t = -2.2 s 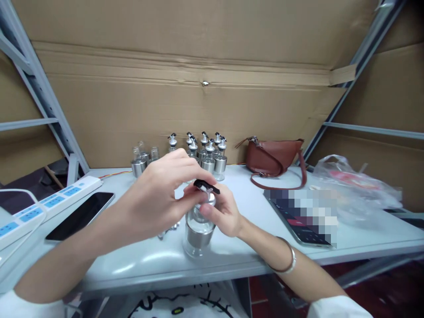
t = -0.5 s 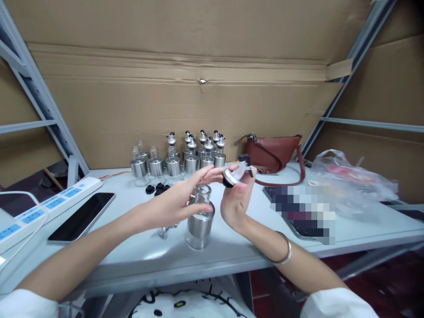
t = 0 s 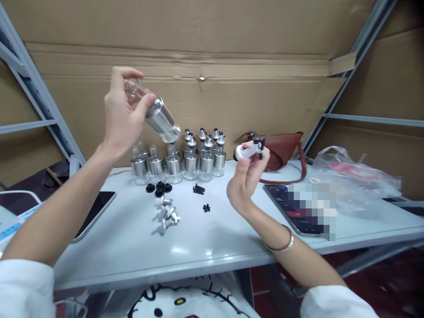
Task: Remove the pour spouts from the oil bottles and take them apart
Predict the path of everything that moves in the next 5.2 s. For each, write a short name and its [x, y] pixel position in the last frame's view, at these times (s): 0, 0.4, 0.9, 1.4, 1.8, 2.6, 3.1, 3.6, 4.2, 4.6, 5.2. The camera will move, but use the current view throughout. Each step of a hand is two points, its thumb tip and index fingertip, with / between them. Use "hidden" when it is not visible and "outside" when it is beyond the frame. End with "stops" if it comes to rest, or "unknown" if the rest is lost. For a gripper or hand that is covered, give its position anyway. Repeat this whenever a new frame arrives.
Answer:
glass oil bottle with steel sleeve: hidden [154, 123] [156, 148] [156, 152] stops
silver pour spout: [246, 152] [237, 152] [218, 155] [211, 159] [210, 159] [202, 167] [201, 170] [198, 171] [195, 175] [194, 176] [191, 179]
black spout lever: [259, 145] [244, 153] [223, 149] [216, 151] [213, 150] [206, 160] [205, 163] [199, 162] [195, 165] [194, 166] [192, 171]
black ribbed spout stopper: [237, 155] hidden hidden hidden hidden hidden hidden hidden hidden hidden [190, 188]
left hand: [160, 100]/[147, 81] [157, 108]/[148, 99] [159, 134]/[155, 126] unknown
right hand: [248, 158]/[248, 147] [237, 158]/[239, 147] [216, 160]/[217, 153] [209, 163]/[211, 158] [208, 163]/[210, 161] [200, 170]/[202, 168] [199, 173]/[200, 171] [197, 176]/[199, 175] [195, 179]/[197, 177] [193, 181]/[195, 179] [188, 185]/[196, 184]

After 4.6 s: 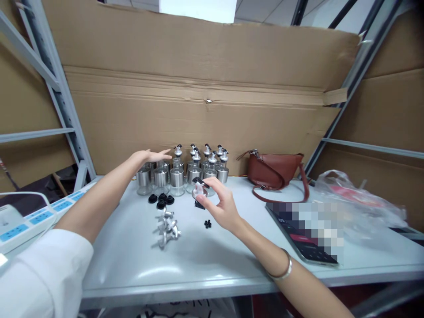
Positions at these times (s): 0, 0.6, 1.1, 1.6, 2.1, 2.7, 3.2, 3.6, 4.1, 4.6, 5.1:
silver pour spout: [199, 190] [195, 193] [183, 226] [185, 236] [180, 245] [175, 216] [177, 211] stops
black spout lever: [199, 180] [197, 185] [187, 212] [190, 222] [194, 208] [205, 195] [208, 200] [210, 203] [204, 202] [202, 202] [200, 204]
small black spout cap: hidden hidden hidden hidden [183, 243] [172, 216] [181, 219] [181, 209] [179, 206] [181, 209] [182, 210]
black ribbed spout stopper: hidden [193, 201] [182, 235] [184, 247] hidden hidden hidden hidden hidden hidden hidden
left hand: [172, 156]/[170, 151] [181, 189]/[180, 179] [188, 237]/[179, 229] [189, 247]/[179, 244] [182, 249]/[181, 238] [177, 219]/[178, 214] [172, 211]/[180, 206] [170, 210]/[179, 204] [172, 210]/[171, 211] stops
right hand: [197, 194]/[199, 192] [192, 198]/[200, 197] [186, 229]/[195, 224] [185, 237]/[183, 218] [200, 204]/[193, 210] [210, 195]/[205, 196] [213, 200]/[209, 201] [216, 201]/[210, 203] [213, 203]/[203, 202] [211, 205]/[201, 206] [208, 204]/[198, 210]

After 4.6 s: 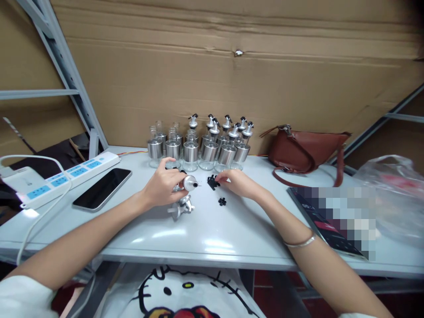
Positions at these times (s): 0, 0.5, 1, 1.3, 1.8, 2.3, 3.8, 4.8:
small black spout cap: [195, 185] [197, 186] [200, 179] [200, 177] [201, 179] [201, 179] [202, 179] [204, 188]
left hand: [186, 186]/[187, 186] [186, 186]/[187, 185] [183, 189]/[179, 190] stops
right hand: [226, 183]/[215, 183] [224, 182]/[212, 187] [226, 181]/[209, 182] [228, 187]/[209, 186] [226, 187]/[209, 187] [225, 187]/[210, 190] [218, 181]/[211, 184] [204, 189]/[208, 193]

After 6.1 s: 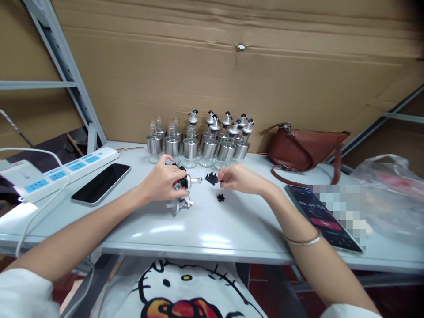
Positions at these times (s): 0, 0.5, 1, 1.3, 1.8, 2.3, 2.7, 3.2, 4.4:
small black spout cap: [220, 182] [224, 194] [223, 196] hidden hidden hidden hidden hidden hidden
left hand: [184, 186]/[176, 187] [184, 186]/[176, 187] [184, 188]/[177, 188] [182, 189]/[180, 191] [190, 185]/[188, 182] [190, 190]/[193, 182] [192, 191]/[193, 184] [188, 179]/[185, 182] [196, 172]/[185, 186]
right hand: [225, 186]/[219, 186] [231, 196]/[224, 196] [219, 189]/[218, 183] [201, 190]/[198, 174] [200, 185]/[197, 182] [197, 188]/[204, 198] [199, 181]/[209, 200] [191, 189]/[200, 199] [201, 184]/[201, 183]

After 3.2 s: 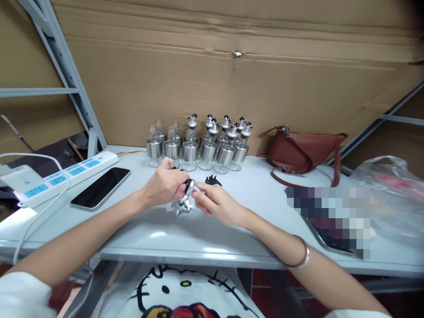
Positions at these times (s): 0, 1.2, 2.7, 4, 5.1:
silver pour spout: [192, 188] [197, 184] [199, 183] [200, 183] [199, 177]
left hand: [187, 183]/[185, 186] [195, 176]/[185, 190] [190, 182]/[192, 178] [187, 184]/[192, 181] [184, 177]/[186, 178]
right hand: [191, 192]/[200, 203] [200, 187]/[200, 186] [201, 178]/[203, 198] [205, 183]/[200, 183] [204, 183]/[204, 178]

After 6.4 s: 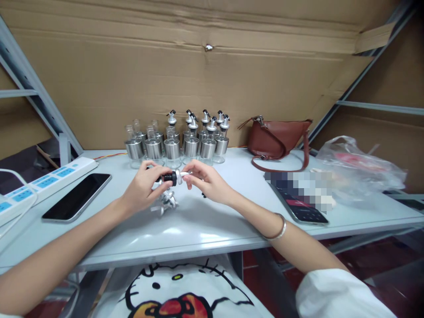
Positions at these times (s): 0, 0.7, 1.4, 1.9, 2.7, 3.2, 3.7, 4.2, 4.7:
silver pour spout: [181, 177] [182, 179] [175, 185] [184, 183] [176, 184] [182, 177] stops
left hand: [171, 180]/[172, 177] [166, 184]/[173, 185] [166, 181]/[171, 184] [168, 186]/[176, 182] [173, 177]/[171, 196] [167, 183]/[177, 183] [169, 180]/[171, 174] [168, 180]/[174, 180] [168, 181]/[169, 176]
right hand: [183, 177]/[182, 178] [182, 177]/[186, 188] [182, 186]/[179, 184] [181, 180]/[182, 192] [190, 185]/[179, 183] [181, 176]/[180, 180] [180, 179]/[182, 181] [185, 169]/[189, 179] [184, 172]/[186, 178]

